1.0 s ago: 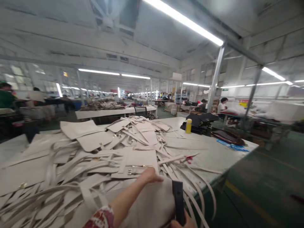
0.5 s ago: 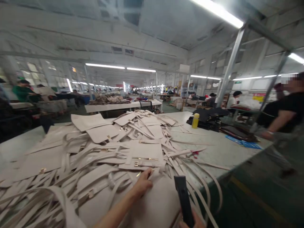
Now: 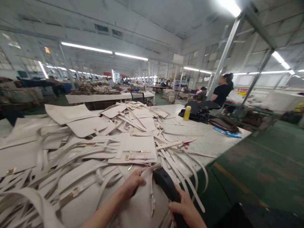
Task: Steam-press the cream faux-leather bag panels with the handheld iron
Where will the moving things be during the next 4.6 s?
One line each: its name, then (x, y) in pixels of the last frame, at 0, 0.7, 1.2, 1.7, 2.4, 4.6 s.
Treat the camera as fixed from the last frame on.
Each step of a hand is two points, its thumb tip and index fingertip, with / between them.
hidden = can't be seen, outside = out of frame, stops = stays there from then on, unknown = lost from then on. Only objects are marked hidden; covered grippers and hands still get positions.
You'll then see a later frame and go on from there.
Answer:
black handheld iron with hose: hidden (172, 184) (149, 185) (161, 177) (168, 168) (212, 214)
cream bag panel with straps: (146, 204) (141, 166) (138, 175) (139, 175) (141, 176) (142, 154)
left hand: (145, 185)/(154, 170) (132, 140)/(132, 132) (122, 166)/(122, 161) unknown

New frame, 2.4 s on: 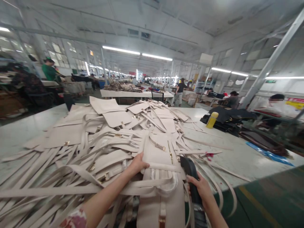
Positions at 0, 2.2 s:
black handheld iron with hose: (191, 175) outside
cream bag panel with straps: (161, 174) (164, 153)
left hand: (148, 166)/(149, 158) (164, 169)/(172, 171)
right hand: (187, 174)/(189, 175) outside

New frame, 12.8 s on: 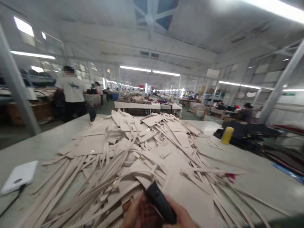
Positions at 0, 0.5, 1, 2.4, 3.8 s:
black handheld iron with hose: hidden hidden (180, 219) (182, 171) (215, 185)
cream bag panel with straps: (183, 193) (178, 177) (189, 206) hidden hidden
left hand: (147, 194)/(156, 201) (139, 176)/(147, 174) (165, 200)/(162, 200) unknown

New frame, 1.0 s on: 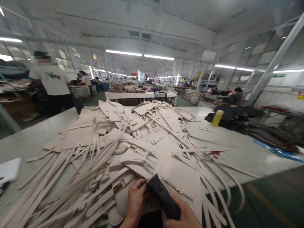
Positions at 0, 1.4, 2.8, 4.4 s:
black handheld iron with hose: (163, 196) (169, 154) (199, 163) hidden
cream bag panel with straps: (173, 184) hidden hidden (139, 163)
right hand: (169, 224)/(159, 190) (165, 161)/(166, 153) (195, 162)/(198, 159) unknown

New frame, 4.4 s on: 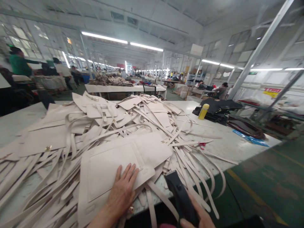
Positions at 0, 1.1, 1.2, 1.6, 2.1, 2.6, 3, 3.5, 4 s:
black handheld iron with hose: hidden (142, 138) (144, 137) (148, 153) (150, 143) (144, 147) (146, 148) (108, 185) (106, 175)
cream bag panel with straps: (123, 166) (122, 171) (123, 170) (130, 166) (132, 167) (132, 167) (129, 171) (133, 174) (133, 179)
left hand: (134, 187)/(139, 170) (139, 188)/(140, 185) (140, 185)/(141, 180) (135, 142)/(137, 142) (135, 144)/(138, 143) (136, 143)/(138, 145) (125, 144)/(128, 138) (88, 184)/(91, 169) (89, 189)/(92, 172)

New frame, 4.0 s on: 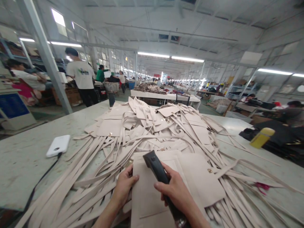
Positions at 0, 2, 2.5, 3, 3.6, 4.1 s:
black handheld iron with hose: (159, 171) hidden hidden outside (243, 192) (236, 205)
cream bag panel with straps: (171, 185) (174, 170) (145, 105) (139, 114) stops
cream bag panel with gold zipper: hidden hidden (182, 167) (185, 168) (185, 172) (186, 187)
left hand: (142, 177)/(142, 162) (177, 148)/(176, 148) (159, 103)/(157, 95) (171, 159)/(169, 148) (165, 161)/(167, 151) (164, 173)/(164, 170)

